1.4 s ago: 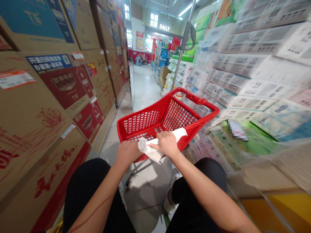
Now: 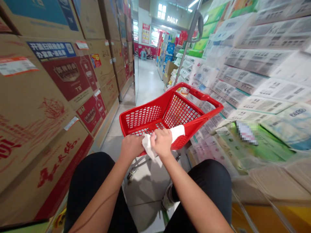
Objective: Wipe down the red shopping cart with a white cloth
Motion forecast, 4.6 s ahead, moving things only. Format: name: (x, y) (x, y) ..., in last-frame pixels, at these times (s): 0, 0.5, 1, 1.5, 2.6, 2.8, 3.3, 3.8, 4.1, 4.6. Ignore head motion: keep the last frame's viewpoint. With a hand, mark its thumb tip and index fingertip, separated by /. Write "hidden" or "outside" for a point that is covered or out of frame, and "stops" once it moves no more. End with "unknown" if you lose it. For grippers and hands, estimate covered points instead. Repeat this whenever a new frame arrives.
white cloth: (160, 142) (189, 128) (152, 141) (157, 142) (190, 128) (181, 131) (192, 127) (156, 142) (194, 129) (155, 143)
left hand: (146, 141)/(140, 144) (145, 143)/(137, 145) (138, 141)/(134, 144) (143, 141)/(138, 143) (146, 141)/(136, 143) (146, 141)/(138, 143) (145, 141)/(137, 144) (141, 142)/(138, 145) (144, 142)/(136, 145) (140, 142)/(136, 144)
right hand: (155, 133)/(156, 136) (184, 121)/(186, 125) (147, 135)/(151, 136) (153, 133)/(156, 133) (184, 122)/(186, 124) (174, 125)/(175, 127) (185, 122)/(188, 125) (152, 141)/(154, 138) (189, 125)/(191, 126) (154, 140)/(156, 136)

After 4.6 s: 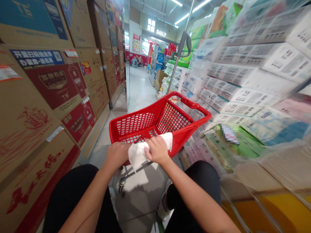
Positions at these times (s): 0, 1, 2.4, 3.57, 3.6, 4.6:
red shopping cart: (155, 128) (154, 127) (150, 128) (144, 115) (144, 116) (143, 122)
white cloth: (148, 149) (188, 129) (183, 133) (156, 126) (156, 126) (157, 136)
left hand: (133, 149)/(129, 152) (135, 146)/(127, 149) (123, 138)/(122, 128) (156, 136)/(153, 131) (154, 137)/(151, 132) (148, 146)/(144, 136)
right hand: (148, 146)/(149, 142) (183, 126)/(184, 125) (175, 132)/(180, 123) (165, 125)/(161, 118) (165, 126)/(161, 118) (179, 109)/(179, 110)

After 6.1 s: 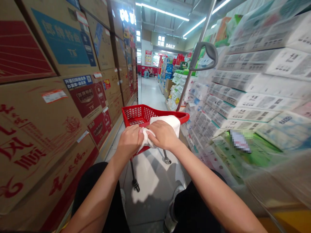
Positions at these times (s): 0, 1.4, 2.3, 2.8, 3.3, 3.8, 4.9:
red shopping cart: (151, 126) (150, 124) (142, 126) (145, 128) (150, 127) (148, 126) (151, 125)
white cloth: (161, 129) (155, 128) (157, 130) (166, 127) (168, 128) (165, 129) (165, 130)
left hand: (141, 130)/(142, 137) (128, 129)/(137, 129) (123, 127)/(129, 131) (130, 128)/(129, 133) (132, 131)/(129, 133) (136, 127)/(134, 131) (144, 123)/(138, 128)
right hand: (147, 133)/(148, 131) (141, 131)/(144, 127) (152, 123)/(155, 121) (165, 123)/(165, 117) (164, 117)/(168, 122) (167, 125)/(166, 119) (156, 125)/(158, 117)

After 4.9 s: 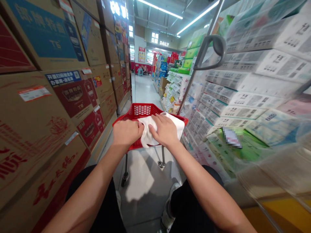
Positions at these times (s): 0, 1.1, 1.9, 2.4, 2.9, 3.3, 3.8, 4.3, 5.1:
white cloth: (160, 129) (163, 127) (163, 129) (158, 128) (160, 128) (159, 128) (160, 126) (166, 125) (169, 125)
right hand: (151, 124)/(153, 116) (152, 115)/(156, 119) (148, 117)/(152, 122) (155, 127)/(154, 117) (151, 115)/(155, 120) (157, 128)/(156, 117) (156, 117)/(157, 117) (161, 114)/(164, 120) (170, 118)/(172, 121)

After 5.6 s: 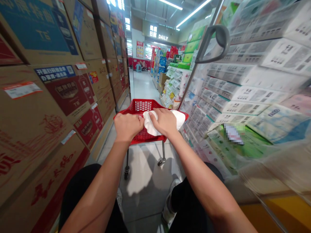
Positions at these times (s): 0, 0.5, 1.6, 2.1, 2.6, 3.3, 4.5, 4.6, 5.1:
right hand: (150, 113)/(153, 112) (156, 106)/(159, 113) (156, 121)/(158, 112) (154, 107)/(159, 113) (158, 117)/(159, 111) (152, 117)/(154, 112) (150, 114)/(156, 117) (150, 111)/(156, 116) (154, 123)/(158, 113)

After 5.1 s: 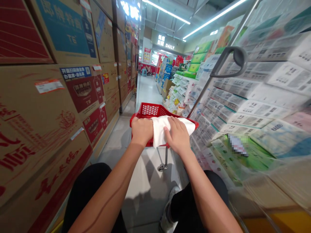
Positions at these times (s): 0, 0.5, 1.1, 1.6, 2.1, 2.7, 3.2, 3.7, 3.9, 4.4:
red shopping cart: (157, 124) (156, 126) (161, 131) (165, 134) (171, 137) (167, 135) (163, 132) (170, 129) (167, 130) (170, 129)
white cloth: (170, 129) (169, 130) (181, 142) (217, 150) (179, 159) (182, 149) (180, 144) (161, 135) (172, 139) (170, 139)
left hand: (151, 123)/(149, 127) (149, 123)/(143, 126) (136, 120)/(137, 121) (131, 109)/(133, 103) (174, 138)/(161, 135) (152, 122)/(142, 125) (147, 116)/(137, 118) (159, 115)/(148, 119) stops
right hand: (167, 127)/(169, 118) (166, 117)/(168, 125) (190, 139)/(183, 142) (231, 144)/(227, 143) (176, 151)/(170, 149) (182, 142)/(180, 145) (183, 139)/(182, 141) (159, 128)/(157, 129) (177, 134)/(175, 136) (173, 134)/(171, 136)

